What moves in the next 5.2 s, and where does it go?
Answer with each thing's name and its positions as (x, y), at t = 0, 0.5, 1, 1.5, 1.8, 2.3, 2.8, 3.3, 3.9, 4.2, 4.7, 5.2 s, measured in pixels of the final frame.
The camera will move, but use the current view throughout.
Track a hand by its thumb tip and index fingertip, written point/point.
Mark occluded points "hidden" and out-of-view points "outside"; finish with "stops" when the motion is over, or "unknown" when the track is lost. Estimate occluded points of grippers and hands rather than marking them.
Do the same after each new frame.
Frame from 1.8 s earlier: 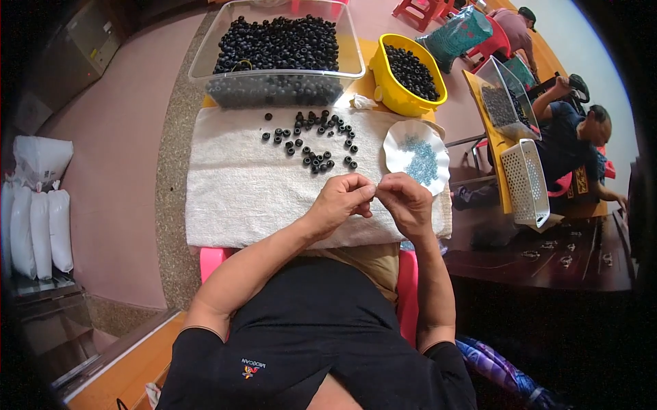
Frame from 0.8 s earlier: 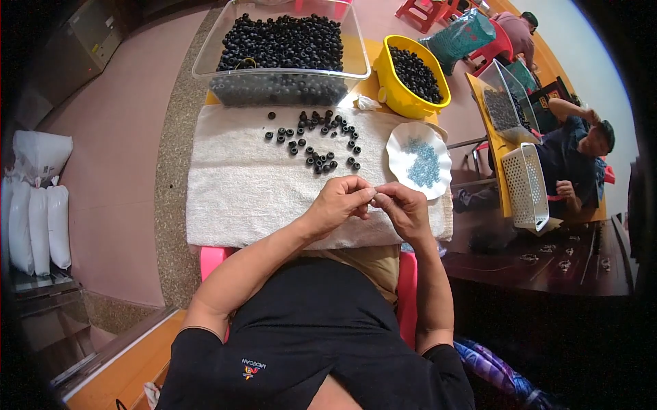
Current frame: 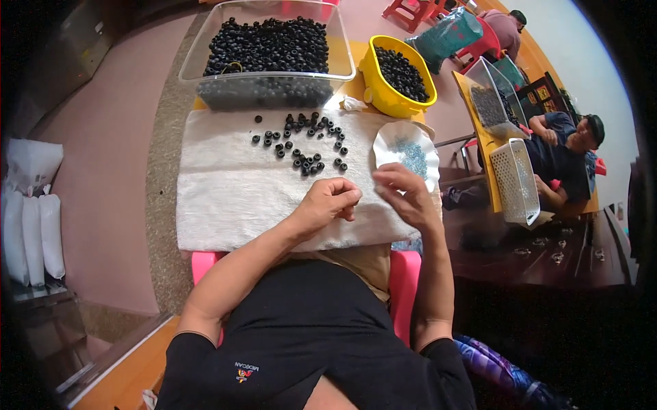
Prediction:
small black plastic ring: (360, 194) (355, 208) (351, 211) (351, 215) (350, 215) (357, 215) (359, 220) (353, 210) (333, 197) stops
left hand: (358, 192)/(359, 198) (354, 202)/(353, 208) (352, 199)/(353, 206) (352, 202)/(353, 210) (352, 201)/(352, 208) (354, 204)/(353, 206) (354, 211)/(355, 212) (350, 208)/(350, 210) (328, 196)/(328, 195) stops
right hand: (379, 191)/(376, 179) (360, 210)/(357, 201) (357, 209)/(354, 203) (356, 213)/(350, 204) (354, 213)/(351, 208) (360, 213)/(359, 212) (357, 214)/(357, 217) (352, 219)/(350, 211) (341, 196)/(341, 186) (335, 141)/(334, 135) (327, 142)/(325, 138) (332, 150)/(321, 144)

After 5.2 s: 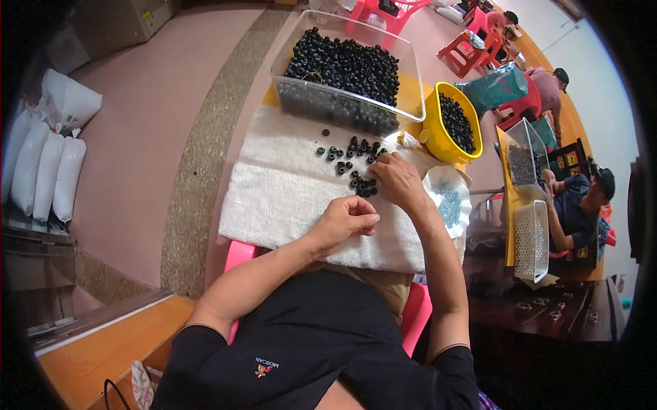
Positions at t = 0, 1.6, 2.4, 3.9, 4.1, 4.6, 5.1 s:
left hand: (375, 218)/(374, 215) (378, 228)/(375, 224) (376, 229)/(372, 223) (379, 226)/(375, 224) (377, 218)/(377, 219) (377, 222)/(380, 229) (375, 220)/(378, 226)
right hand: (383, 178)/(374, 170) (385, 229)/(380, 225) (386, 230)/(385, 226) (380, 234)/(392, 218) (384, 231)/(402, 210) (380, 232)/(396, 212) (376, 229)/(386, 217)

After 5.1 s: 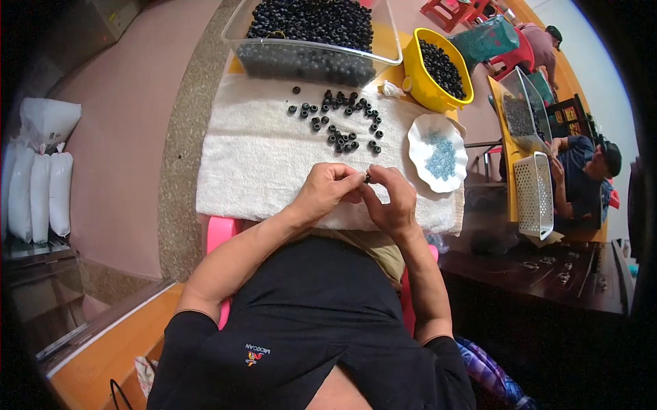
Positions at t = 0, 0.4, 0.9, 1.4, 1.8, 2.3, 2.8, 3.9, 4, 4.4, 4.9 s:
left hand: (360, 176)/(364, 183) (358, 174)/(362, 181) (360, 175)/(362, 180) (363, 180)/(364, 183) (367, 183)/(367, 185) stops
right hand: (362, 186)/(370, 171) (362, 185)/(370, 168) (434, 115)/(438, 107) (440, 101)/(441, 92) (387, 140)/(386, 132) (385, 134)/(383, 131) (381, 118)/(381, 110) (367, 118)/(368, 110) (368, 121)/(368, 115) (363, 123)/(361, 114) (365, 132)/(365, 120)

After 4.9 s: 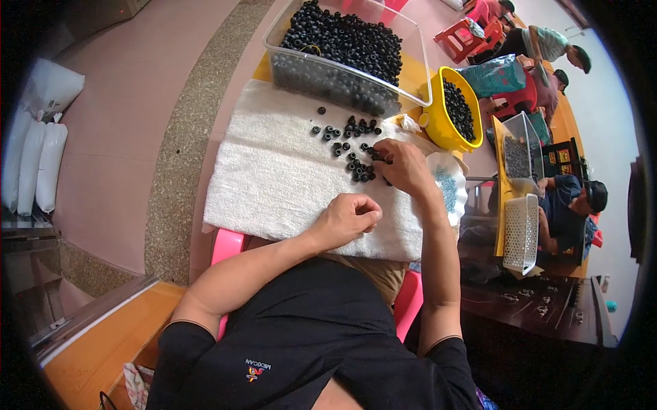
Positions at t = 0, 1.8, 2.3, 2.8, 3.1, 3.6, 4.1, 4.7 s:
small black plastic ring: (375, 154) (376, 206) stops
left hand: (379, 215)/(378, 217) (371, 208)/(373, 201) stops
right hand: (379, 163)/(381, 150) (374, 218)/(382, 204) (374, 220)/(379, 205) (374, 222)/(382, 204) (376, 220)/(385, 204) (423, 200)/(425, 191) (435, 184)/(432, 177) (433, 189)/(431, 182)

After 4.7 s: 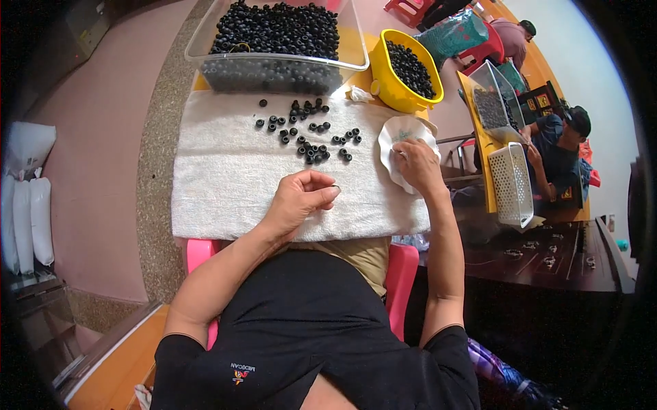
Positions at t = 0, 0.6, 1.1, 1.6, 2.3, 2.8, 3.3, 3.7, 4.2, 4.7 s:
tiny translucent blue piece: hidden hidden hidden hidden hidden hidden hidden (403, 151) (353, 166) (337, 187)
right hand: (401, 155)/(397, 149) (404, 149)/(405, 148) (410, 168)/(409, 161) (404, 166)/(403, 158) (395, 162)/(393, 159) (400, 156)/(397, 152) (407, 153)/(403, 146) (406, 154)/(408, 150) (355, 174)/(352, 167) (340, 189)/(337, 187)

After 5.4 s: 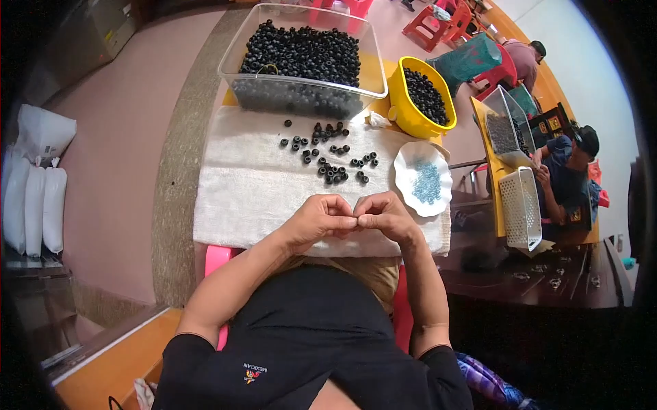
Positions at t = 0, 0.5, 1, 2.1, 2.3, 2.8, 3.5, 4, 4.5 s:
small black plastic ring: (356, 219) (351, 207) (359, 209) hidden hidden hidden hidden hidden hidden
left hand: (352, 220)/(351, 216) (348, 209)/(347, 205) (355, 211)/(361, 205) stops
right hand: (358, 222)/(359, 221) (352, 219)/(351, 205) (353, 183)/(354, 168) (343, 184)/(337, 174) (346, 185)/(339, 177) (347, 179)/(340, 171) (349, 155)/(339, 152) (341, 141)/(334, 131) (335, 141)/(333, 136)

